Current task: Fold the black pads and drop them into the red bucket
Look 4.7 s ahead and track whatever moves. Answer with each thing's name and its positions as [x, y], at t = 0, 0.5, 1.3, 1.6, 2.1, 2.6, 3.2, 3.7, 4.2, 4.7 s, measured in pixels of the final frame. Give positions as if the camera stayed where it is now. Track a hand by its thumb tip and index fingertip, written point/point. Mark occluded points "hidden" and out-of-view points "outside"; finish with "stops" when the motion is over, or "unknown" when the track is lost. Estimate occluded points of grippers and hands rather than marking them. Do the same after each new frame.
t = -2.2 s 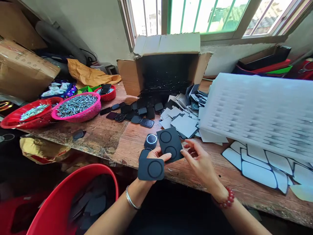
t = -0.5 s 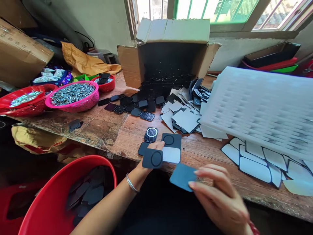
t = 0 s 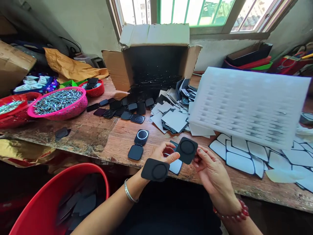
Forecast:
black sticker sheet with white backing: [175, 163] [165, 162] stops
black square sticker with ring: [186, 150] [163, 147] [155, 150] [157, 153] [159, 154] [159, 156] [159, 155] [158, 155] [157, 155] [156, 155]
black square sticker with ring: [156, 170] [141, 170] [120, 169] [123, 170] [125, 171] [126, 171] [126, 170] [125, 170] [126, 171] [126, 174]
black hinged pad with white ring: [139, 144] [140, 142] [146, 159] [148, 161] [150, 162] [150, 162] [151, 162] [150, 162] stops
left hand: [179, 153]/[173, 148] [151, 151]/[146, 137] [144, 157]/[148, 153] [148, 158]/[151, 152] [151, 159]/[153, 152] [152, 160]/[154, 153] [151, 159]/[154, 153] [151, 159]/[154, 153] [151, 156]/[152, 153] [149, 156]/[152, 153]
right hand: [196, 149]/[194, 149] [169, 146]/[171, 151] [160, 145]/[163, 150] [162, 148]/[164, 153] [165, 149]/[167, 154] [164, 151]/[166, 154] [164, 151]/[166, 155] [163, 151]/[167, 157] [161, 151]/[167, 158] [162, 153]/[165, 159]

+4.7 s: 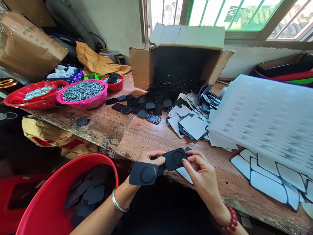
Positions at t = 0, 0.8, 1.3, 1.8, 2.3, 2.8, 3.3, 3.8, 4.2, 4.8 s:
black sticker sheet with white backing: [185, 171] [185, 171] [185, 171] [185, 171] [186, 163] [193, 164] [226, 171] [227, 170] [220, 162] [220, 162]
black square sticker with ring: [175, 159] [174, 163] [175, 174] [93, 163] hidden hidden hidden hidden hidden hidden
black square sticker with ring: [144, 174] [141, 176] [141, 188] [65, 193] [100, 172] [125, 156] [144, 144] [138, 148] hidden hidden
black hinged pad with white ring: [164, 164] [163, 169] [166, 177] [86, 172] hidden hidden hidden hidden hidden hidden
black hinged pad: [148, 116] [148, 116] [148, 116] [148, 116] [148, 116] [153, 118] [153, 141] [153, 147] stops
left hand: [168, 160]/[170, 157] [167, 164]/[171, 161] [169, 182]/[171, 172] [97, 166]/[104, 169] unknown
right hand: [183, 159]/[184, 166] [184, 162]/[186, 169] [175, 165]/[176, 165] [161, 172]/[162, 176] [180, 172]/[177, 172] [183, 173]/[182, 160] [216, 181]/[210, 168] [220, 170]/[212, 161] [173, 158]/[166, 151] [176, 163]/[171, 153]

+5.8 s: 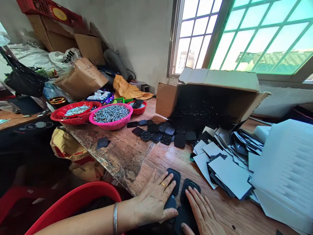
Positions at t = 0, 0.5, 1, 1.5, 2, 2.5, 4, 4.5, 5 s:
black hinged pad: [187, 204] [189, 206] [189, 208] [189, 209] [190, 209] [191, 209] outside outside outside
black hinged pad: [142, 134] [144, 134] [135, 139] [153, 177] [155, 176] [153, 179] stops
black hinged pad: hidden hidden hidden hidden hidden [166, 133] [194, 213] [198, 212] [198, 212]
left hand: [177, 217]/[177, 183] [156, 140]/[152, 130] [135, 138]/[140, 134] [148, 185]/[152, 175] [167, 183]/[165, 170] [171, 140]/[168, 137] [185, 190]/[185, 171] [153, 140]/[156, 136] [156, 147]/[152, 141]
right hand: [187, 217]/[187, 193] [186, 218]/[182, 194] [183, 218]/[182, 194] [184, 219]/[182, 194] [184, 218]/[183, 194] [184, 218]/[183, 192] outside/[216, 214] outside outside

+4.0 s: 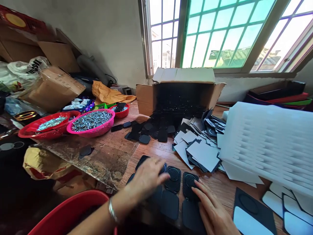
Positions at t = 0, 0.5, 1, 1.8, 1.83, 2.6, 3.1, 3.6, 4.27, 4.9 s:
black sticker sheet with white backing: [253, 214] [253, 214] [253, 214] [253, 214] [253, 214] [253, 214] [253, 214] [253, 214] [259, 219] outside
black square sticker with ring: hidden hidden hidden outside outside outside outside hidden hidden [132, 158]
black hinged pad: [191, 199] [201, 204] [201, 204] [201, 204] [201, 204] [196, 204] [194, 200] [193, 202] [191, 200] [191, 200]
black hinged pad: [171, 191] [175, 190] [175, 190] [175, 190] [175, 190] [175, 190] [175, 190] [174, 185] [172, 190] [172, 190]
black hinged pad: hidden hidden [128, 140] [196, 208] [203, 212] [213, 211] [208, 207] [210, 207] [212, 210] [212, 210]
black hinged pad: hidden hidden hidden hidden hidden hidden hidden hidden [158, 140] [160, 151]
left hand: [167, 176]/[166, 160] [136, 139]/[140, 135] [141, 145]/[137, 140] [176, 209]/[177, 193] [181, 217]/[182, 198] [194, 219]/[197, 202] [194, 220]/[197, 203] [186, 207]/[188, 188] [164, 148]/[161, 140] [160, 158]/[160, 150]
right hand: [204, 205]/[192, 189] [219, 230]/[207, 214] outside/[207, 227] [212, 212]/[207, 189] [215, 212]/[209, 190] [221, 199]/[217, 182] [212, 200]/[202, 185] [213, 200]/[204, 186] [250, 232]/[242, 211] outside/[273, 225]

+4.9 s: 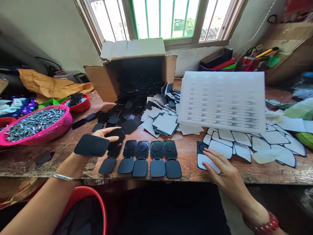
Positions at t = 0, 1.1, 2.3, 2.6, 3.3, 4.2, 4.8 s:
black square sticker with ring: [91, 146] [159, 191] [154, 186] [150, 188] hidden [179, 193] [180, 195]
black hinged pad: [122, 131] [184, 159] [184, 159] [183, 159] [186, 159] stops
small white glue bottle: hidden hidden hidden hidden hidden [202, 137] [195, 137]
left hand: [122, 137]/[123, 131] [171, 173]/[174, 156] [165, 170]/[172, 157] [165, 168]/[172, 156] [166, 161]/[164, 149] [189, 174]/[184, 153] [190, 174]/[184, 153]
right hand: [204, 164]/[201, 152] [183, 162]/[180, 151] [179, 159]/[177, 149] [182, 159]/[179, 145] unknown

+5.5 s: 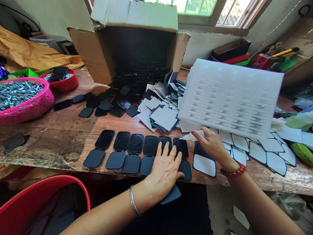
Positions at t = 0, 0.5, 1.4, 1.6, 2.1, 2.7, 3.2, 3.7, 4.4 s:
black square sticker with ring: [172, 195] [172, 195] [172, 194] [172, 194] [173, 194] [173, 194] [153, 201] [156, 203] [156, 202]
small white glue bottle: [195, 136] [195, 136] [201, 141] [201, 144] [189, 141] [197, 136] [188, 137] [178, 133] [182, 140]
right hand: [192, 130]/[195, 136] [192, 129]/[195, 136] [197, 135]/[202, 142] [196, 139]/[204, 146] [183, 136]/[191, 142] [194, 129]/[201, 137] [187, 130]/[193, 139] [176, 126]/[183, 136] [176, 133]/[184, 139]

